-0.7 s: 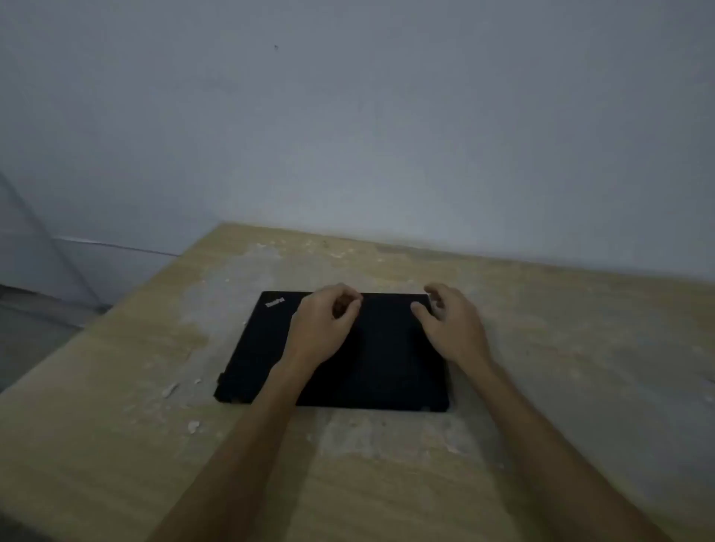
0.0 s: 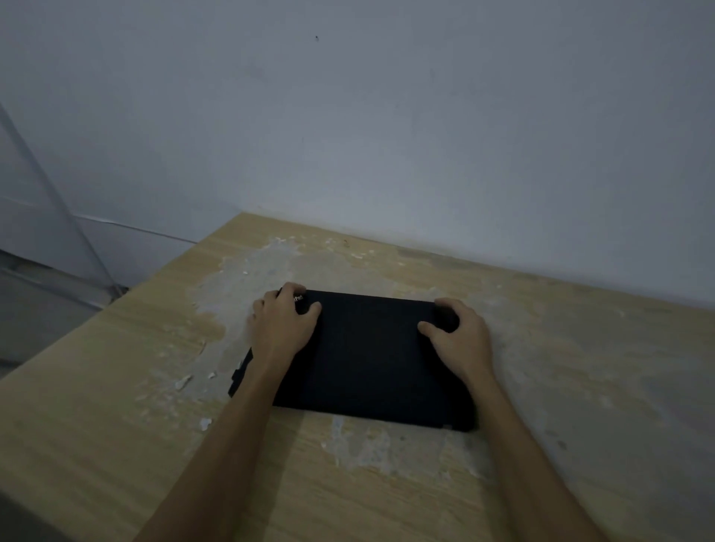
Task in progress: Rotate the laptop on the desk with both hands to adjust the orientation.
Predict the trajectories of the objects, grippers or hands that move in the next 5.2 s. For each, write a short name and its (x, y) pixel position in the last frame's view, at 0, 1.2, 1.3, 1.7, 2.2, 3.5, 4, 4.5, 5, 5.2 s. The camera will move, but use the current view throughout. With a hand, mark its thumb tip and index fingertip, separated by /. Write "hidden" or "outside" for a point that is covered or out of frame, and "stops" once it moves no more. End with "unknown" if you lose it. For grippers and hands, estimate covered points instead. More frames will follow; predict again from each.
black ThinkPad laptop: (362, 352) (475, 347) (476, 349) (475, 347) (466, 325) (471, 362) (477, 303) (481, 306) (503, 335) (509, 343)
left hand: (316, 302)/(302, 291) (438, 292)/(431, 286) (469, 291)/(459, 289) (530, 283)/(490, 304) (449, 218)/(431, 252) (511, 247)/(461, 276) (402, 194)/(375, 231) (392, 211)/(389, 240) (413, 248)/(415, 248) (424, 259)/(427, 262)
right hand: (421, 322)/(435, 301) (564, 307)/(570, 287) (565, 308)/(570, 287) (558, 305)/(559, 285) (568, 263)/(536, 259) (526, 271)/(499, 280) (641, 258)/(559, 272) (587, 264)/(584, 261) (598, 285)/(598, 275) (597, 301)/(599, 287)

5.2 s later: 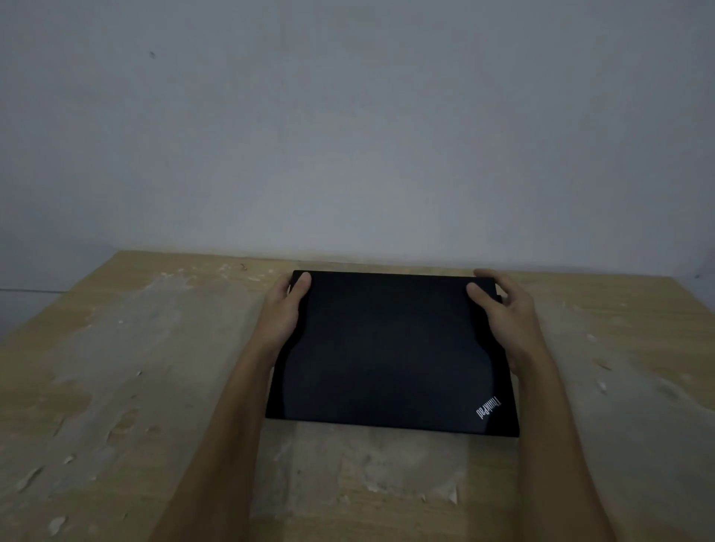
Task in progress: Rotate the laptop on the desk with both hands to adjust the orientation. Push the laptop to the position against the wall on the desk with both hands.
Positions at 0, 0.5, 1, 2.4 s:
left hand: (308, 273)/(314, 276) (318, 289)/(326, 297) (322, 302)/(324, 295) (393, 425)/(398, 335)
right hand: (469, 287)/(469, 273) (464, 299)/(472, 284) (458, 313)/(463, 297) (391, 347)/(407, 310)

